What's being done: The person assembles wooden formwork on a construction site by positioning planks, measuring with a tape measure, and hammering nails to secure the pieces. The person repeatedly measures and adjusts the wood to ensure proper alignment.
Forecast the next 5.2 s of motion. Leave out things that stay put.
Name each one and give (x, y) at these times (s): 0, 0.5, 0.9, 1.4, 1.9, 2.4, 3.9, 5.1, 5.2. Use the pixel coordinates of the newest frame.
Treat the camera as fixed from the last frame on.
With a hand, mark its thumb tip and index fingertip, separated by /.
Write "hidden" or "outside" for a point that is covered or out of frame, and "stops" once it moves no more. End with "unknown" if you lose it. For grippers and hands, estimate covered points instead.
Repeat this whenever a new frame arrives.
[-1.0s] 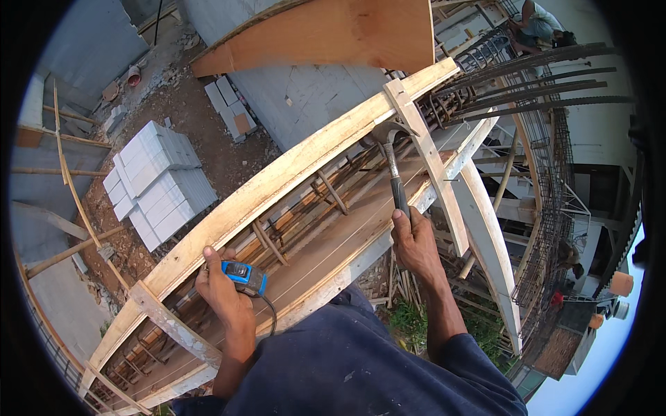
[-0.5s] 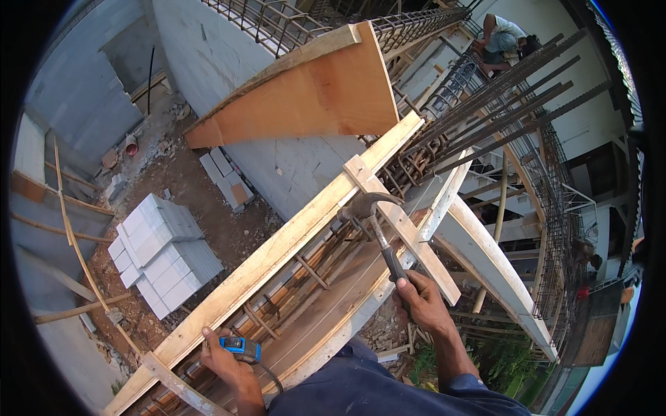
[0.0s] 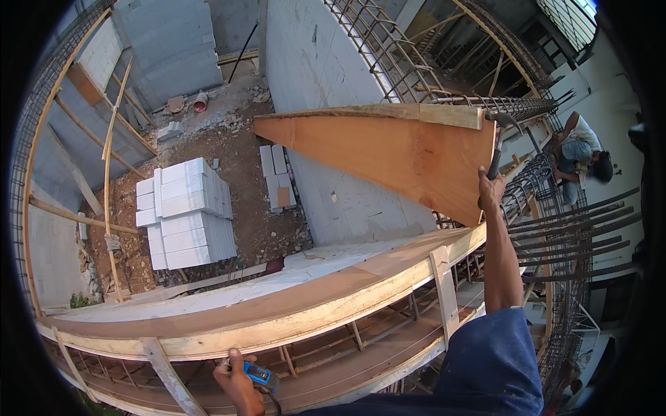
claw hammer: (496, 156) (498, 125) (479, 76) (488, 115) (460, 93) (416, 93) (141, 285) (169, 284) (175, 281)
blue and black tape measure: (260, 376) (261, 383) (257, 379) (258, 380) (262, 376) (267, 389) hidden (124, 337) (124, 340)
long plywood panel with timber batten: (390, 151) (391, 140) (392, 119) (389, 128) (361, 121) (320, 121) (163, 230) (169, 247) (170, 249)
left hand: (233, 349)/(233, 352) (242, 360)/(254, 364) (241, 359)/(254, 362) (230, 353)/(242, 363) (241, 350)/(257, 358) (265, 359)/(270, 365) (113, 315)/(108, 310) (138, 329)/(136, 320) (138, 329)/(136, 320)
right hand: (481, 166)/(487, 171) (484, 142)/(489, 147) (472, 104)/(479, 115) (467, 115)/(464, 114) (435, 88)/(433, 87) (384, 77)/(383, 74) (114, 272)/(119, 277) (153, 286)/(161, 290) (158, 281)/(166, 287)

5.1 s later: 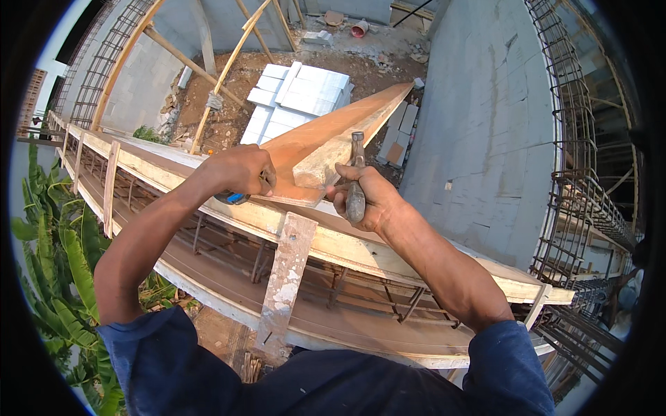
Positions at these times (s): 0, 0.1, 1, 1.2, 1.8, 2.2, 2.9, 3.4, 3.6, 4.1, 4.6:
claw hammer: (357, 175) (363, 175) (436, 246) (496, 310) (475, 343) (481, 335) (477, 336) (476, 339) (487, 358) (380, 347) (372, 252)
blue and black tape measure: (235, 196) (233, 198) (247, 193) (338, 308) (399, 305) (410, 299) (384, 349) (310, 376) (308, 375) (352, 385) (277, 386)
long plywood panel with timber batten: (329, 135) (328, 138) (343, 142) stops
left hand: (266, 196)/(266, 185) (266, 197)/(267, 184) (285, 151)/(280, 139) (381, 278)/(370, 270) (410, 265)/(414, 272) (409, 257)/(416, 269) (406, 316)/(414, 315) (316, 350)/(320, 352) (305, 347)/(325, 341) (351, 369)/(367, 314) (284, 361)/(291, 365)
right hand: (337, 165)/(336, 174) (344, 164)/(342, 174) (412, 267)/(412, 251) (466, 347)/(479, 318) (478, 353)/(464, 344) (484, 345)/(470, 339) (485, 339)/(472, 333) (481, 342)/(467, 342) (469, 354)/(463, 353) (352, 373)/(360, 353) (346, 267)/(359, 265)

